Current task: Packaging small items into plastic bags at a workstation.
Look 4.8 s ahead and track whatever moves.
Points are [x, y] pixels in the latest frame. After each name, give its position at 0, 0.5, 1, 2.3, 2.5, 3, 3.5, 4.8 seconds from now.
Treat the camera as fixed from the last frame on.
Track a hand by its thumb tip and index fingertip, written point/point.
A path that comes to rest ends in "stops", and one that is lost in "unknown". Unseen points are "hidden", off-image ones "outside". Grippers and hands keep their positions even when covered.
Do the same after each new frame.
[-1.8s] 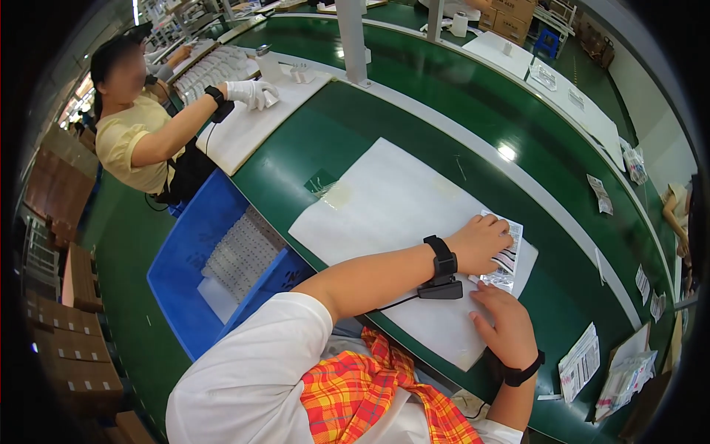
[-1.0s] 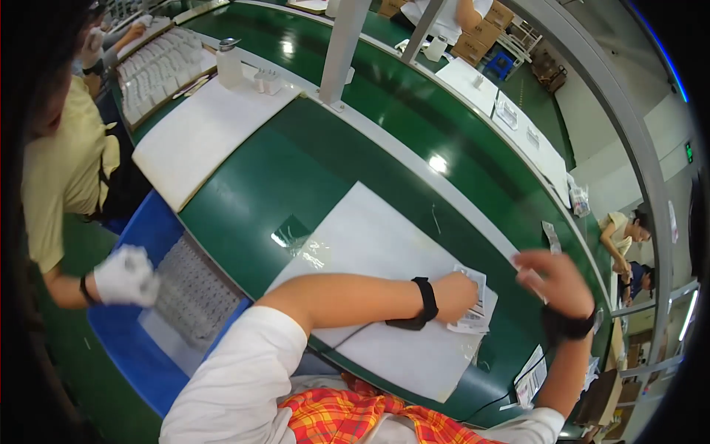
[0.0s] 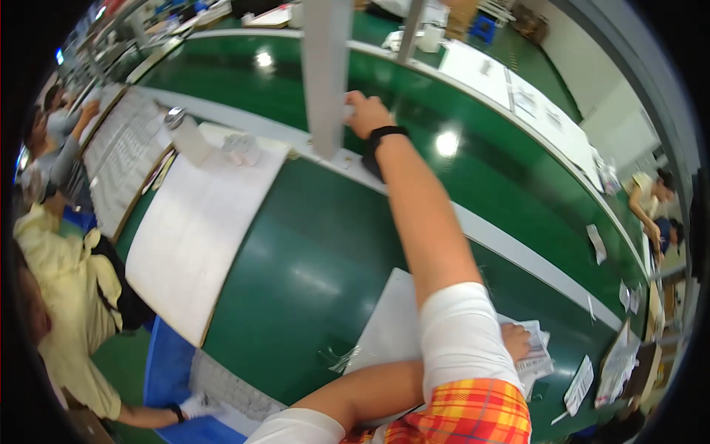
printed plastic packaging bag: [532, 351] [528, 353] [526, 359] [570, 376] [565, 374] [563, 365] [551, 376] [560, 382]
white USB charger: [348, 111] [551, 194] [571, 343] [552, 378] [548, 384] hidden hidden hidden
left hand: [509, 364]/[517, 353] [509, 361]/[524, 341] [501, 342]/[517, 326] [531, 336]/[537, 321] [529, 331]/[527, 321] [519, 328]/[523, 322] [505, 343]/[514, 337] [512, 355]/[517, 338]
right hand: [345, 120]/[344, 102] [518, 166]/[511, 147] [544, 322]/[560, 303] [545, 353]/[554, 339] [550, 349]/[550, 340] [545, 338]/[541, 333] [512, 356]/[511, 353] [536, 336]/[555, 311]

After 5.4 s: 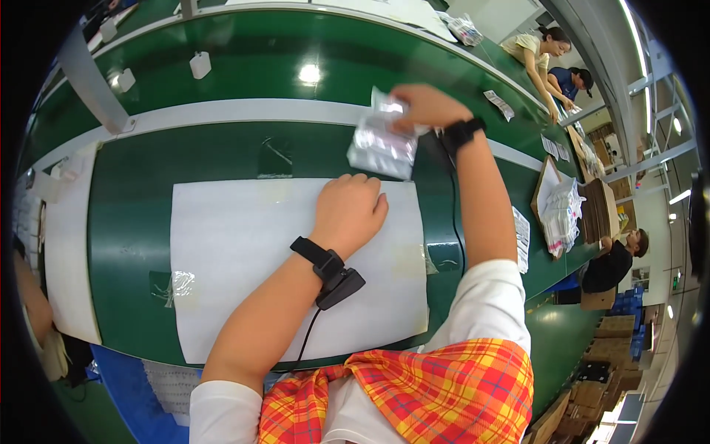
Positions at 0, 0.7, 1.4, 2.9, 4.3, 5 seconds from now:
printed plastic packaging bag: [384, 135] [481, 82] stops
printed plastic packaging bag: hidden [508, 229] [377, 194] [382, 203] [380, 184] [388, 198]
white USB charger: [200, 64] [200, 64] [200, 64] [420, 204] [385, 224] hidden
left hand: [381, 199]/[374, 198] [370, 196]/[365, 195] [380, 208]/[380, 191] [385, 215]/[393, 193] [383, 184]/[383, 186] [367, 227]/[380, 219]
right hand: [396, 127]/[395, 101] [516, 239]/[519, 234] [380, 244]/[368, 228] [413, 205]/[415, 179] [405, 203]/[396, 208] [383, 245]/[378, 238]

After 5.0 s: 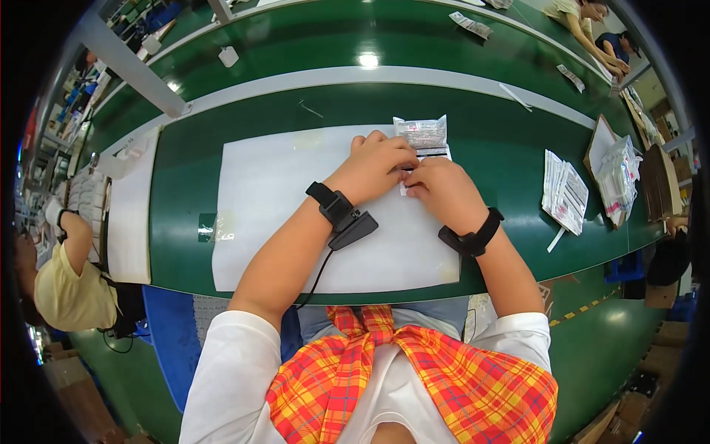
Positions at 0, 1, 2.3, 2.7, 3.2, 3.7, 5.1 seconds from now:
printed plastic packaging bag: [423, 150] [420, 148] [444, 20] stops
printed plastic packaging bag: hidden hidden hidden [563, 195] [387, 162] [410, 162] [389, 154]
white USB charger: [229, 55] [229, 55] [229, 55] [229, 55] [229, 55] [229, 55] [428, 127]
left hand: [400, 174]/[412, 167] [410, 178]/[414, 167] [391, 147]/[404, 146] [395, 145]/[404, 146] [391, 142]/[397, 139] [414, 188]/[423, 162] [394, 167]/[401, 139]
right hand: [414, 190]/[409, 185] [561, 322]/[570, 317] [535, 91]/[540, 83] [566, 199]/[570, 195] [383, 175]/[379, 168] [429, 266]/[403, 231] [424, 160]/[436, 121]

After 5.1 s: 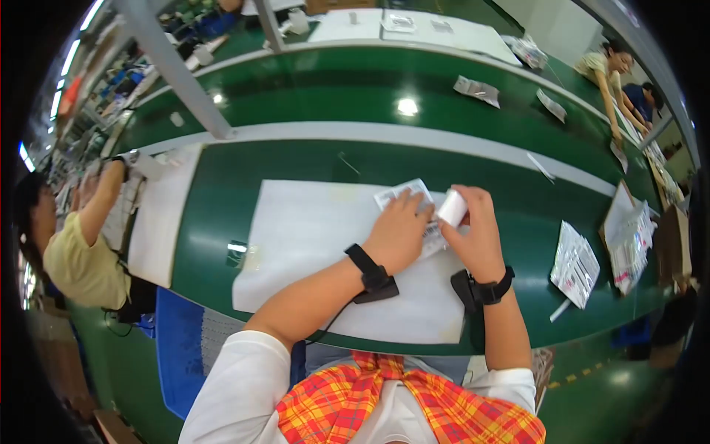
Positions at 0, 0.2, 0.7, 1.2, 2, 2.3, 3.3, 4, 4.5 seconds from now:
printed plastic packaging bag: [415, 216] [413, 215] [413, 213] [435, 199] [437, 225] [438, 226] [447, 229] [438, 226] [438, 113]
white USB charger: [451, 208] [435, 241] [451, 203] hidden hidden hidden hidden hidden hidden
left hand: [418, 229]/[428, 203] [419, 219]/[426, 196] [428, 223]/[430, 191] [435, 194]/[432, 186] [425, 232]/[437, 229] [424, 236]/[439, 231] [429, 240]/[436, 227] [423, 230]/[422, 217] [413, 215]/[403, 214]
right hand: [446, 228]/[462, 192] [441, 252]/[445, 218] [442, 231]/[447, 215] [473, 210]/[473, 194] [457, 253]/[442, 246] [438, 252]/[436, 248] [553, 387]/[558, 388] [481, 235]/[490, 207] [442, 106]/[458, 92]

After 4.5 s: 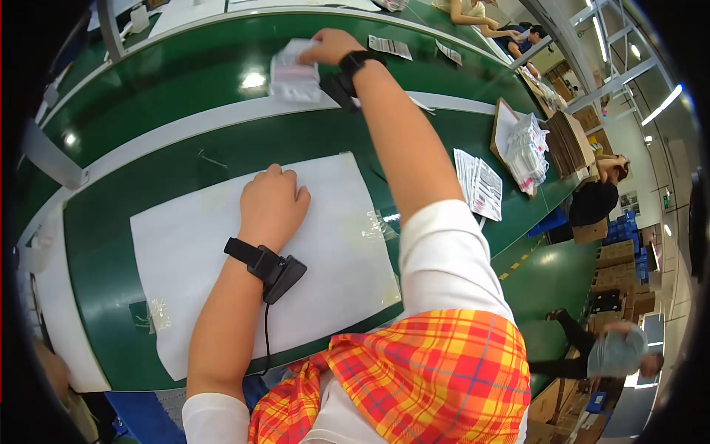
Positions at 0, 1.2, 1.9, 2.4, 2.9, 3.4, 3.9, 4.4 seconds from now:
printed plastic packaging bag: [295, 73] [318, 50] stops
printed plastic packaging bag: hidden [308, 161] [302, 193] [306, 189] [304, 190] [310, 179] stops
left hand: [297, 191]/[285, 193] [281, 151]/[277, 144] [300, 184]/[304, 173] [306, 190]/[301, 168] [305, 203]/[304, 180] [322, 197]/[317, 175] [323, 192]/[318, 173] [326, 190]/[322, 171]
right hand: [299, 64]/[313, 47] [340, 173]/[340, 160] [323, 236]/[312, 224] [361, 262]/[324, 238] [359, 261]/[327, 240] [364, 252]/[330, 230] stops

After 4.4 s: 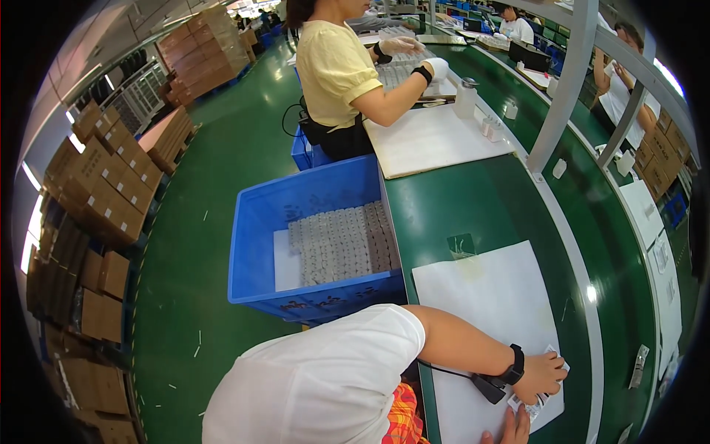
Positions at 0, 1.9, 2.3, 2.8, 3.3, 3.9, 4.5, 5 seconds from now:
printed plastic packaging bag: [541, 384] [541, 384] [542, 384] [535, 387] [537, 388] [536, 386] [536, 391] [554, 412]
white USB charger: [559, 168] [559, 168] [559, 168] [559, 168] [559, 168] [559, 168] [559, 168] [596, 233]
left hand: [529, 399]/[543, 393] [527, 400]/[542, 393] [528, 399]/[543, 392] [523, 401]/[541, 394] [526, 397]/[545, 392] [527, 396]/[545, 391] [537, 403]/[555, 392] [550, 397]/[561, 389]
right hand: [487, 434]/[513, 408] [488, 435]/[513, 409] [490, 434]/[514, 408] [482, 438]/[508, 412] [481, 443]/[504, 418] [451, 389]/[450, 346] [572, 260]/[578, 233] [586, 226]/[601, 218]

